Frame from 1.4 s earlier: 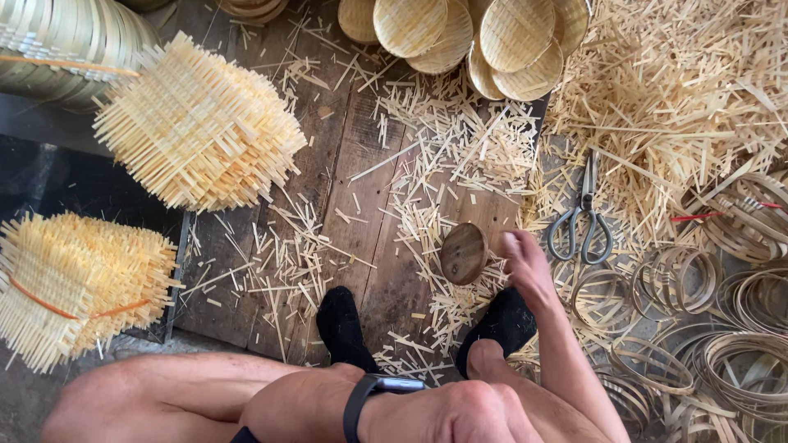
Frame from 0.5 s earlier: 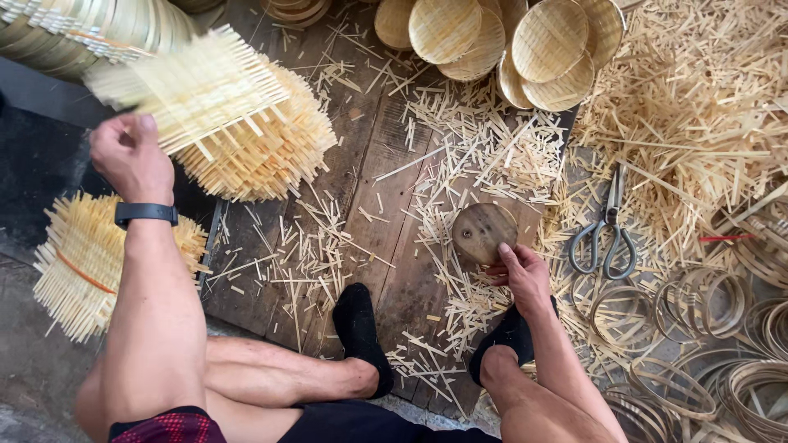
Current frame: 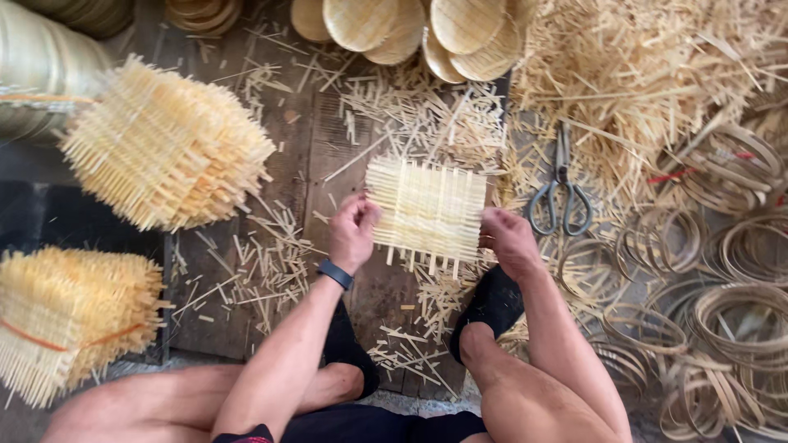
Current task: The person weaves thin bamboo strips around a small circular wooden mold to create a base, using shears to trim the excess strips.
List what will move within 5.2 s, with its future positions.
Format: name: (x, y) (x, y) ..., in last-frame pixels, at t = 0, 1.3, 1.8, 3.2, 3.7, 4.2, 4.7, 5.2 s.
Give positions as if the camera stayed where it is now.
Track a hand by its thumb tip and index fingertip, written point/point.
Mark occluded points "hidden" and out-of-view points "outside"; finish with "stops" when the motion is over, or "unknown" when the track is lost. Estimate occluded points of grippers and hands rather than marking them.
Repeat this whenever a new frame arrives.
woven bamboo mat: (426, 209) (510, 204) (451, 358) stops
thin bamboo ring: hidden hidden hidden (472, 305) (460, 272) (435, 245) (439, 233) (435, 229)
left hand: (373, 203)/(369, 205) (427, 244)/(436, 230) (436, 233)/(441, 211) (445, 183)/(454, 245) (409, 178)/(426, 224) (416, 195)/(418, 210) (413, 187)/(411, 202) (405, 213)/(403, 207)
right hand: (482, 213)/(476, 214) (466, 220)/(474, 218) (647, 246)/(655, 246) (465, 263)/(463, 240) (434, 231)/(442, 211) (479, 204)/(469, 226) (475, 210)/(472, 224) (466, 225)/(469, 220)

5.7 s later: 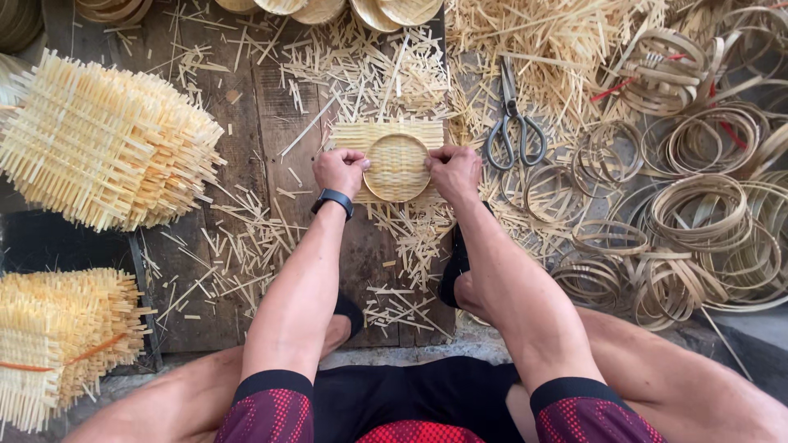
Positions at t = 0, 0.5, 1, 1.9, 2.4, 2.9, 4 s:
round wooden mold: hidden hidden hidden hidden hidden (396, 154) (418, 139)
woven bamboo mat: (390, 160) (390, 160) (407, 163) (408, 166) (400, 147) (394, 128) (417, 113)
metal shears: (512, 119) (512, 119) (512, 119) (512, 119) (512, 119) (512, 119) (489, 109)
left hand: (367, 163)/(360, 158) (373, 166)/(366, 160) (396, 139)/(395, 135) (409, 130)/(406, 134) (405, 135)/(397, 114) (388, 180)/(386, 164) (413, 156)/(415, 126)
right hand: (428, 160)/(432, 154) (432, 166)/(437, 161) (434, 152)/(441, 154) (429, 144)/(432, 149) (492, 105)/(497, 123) (511, 155)/(527, 142) (480, 164)/(503, 153)

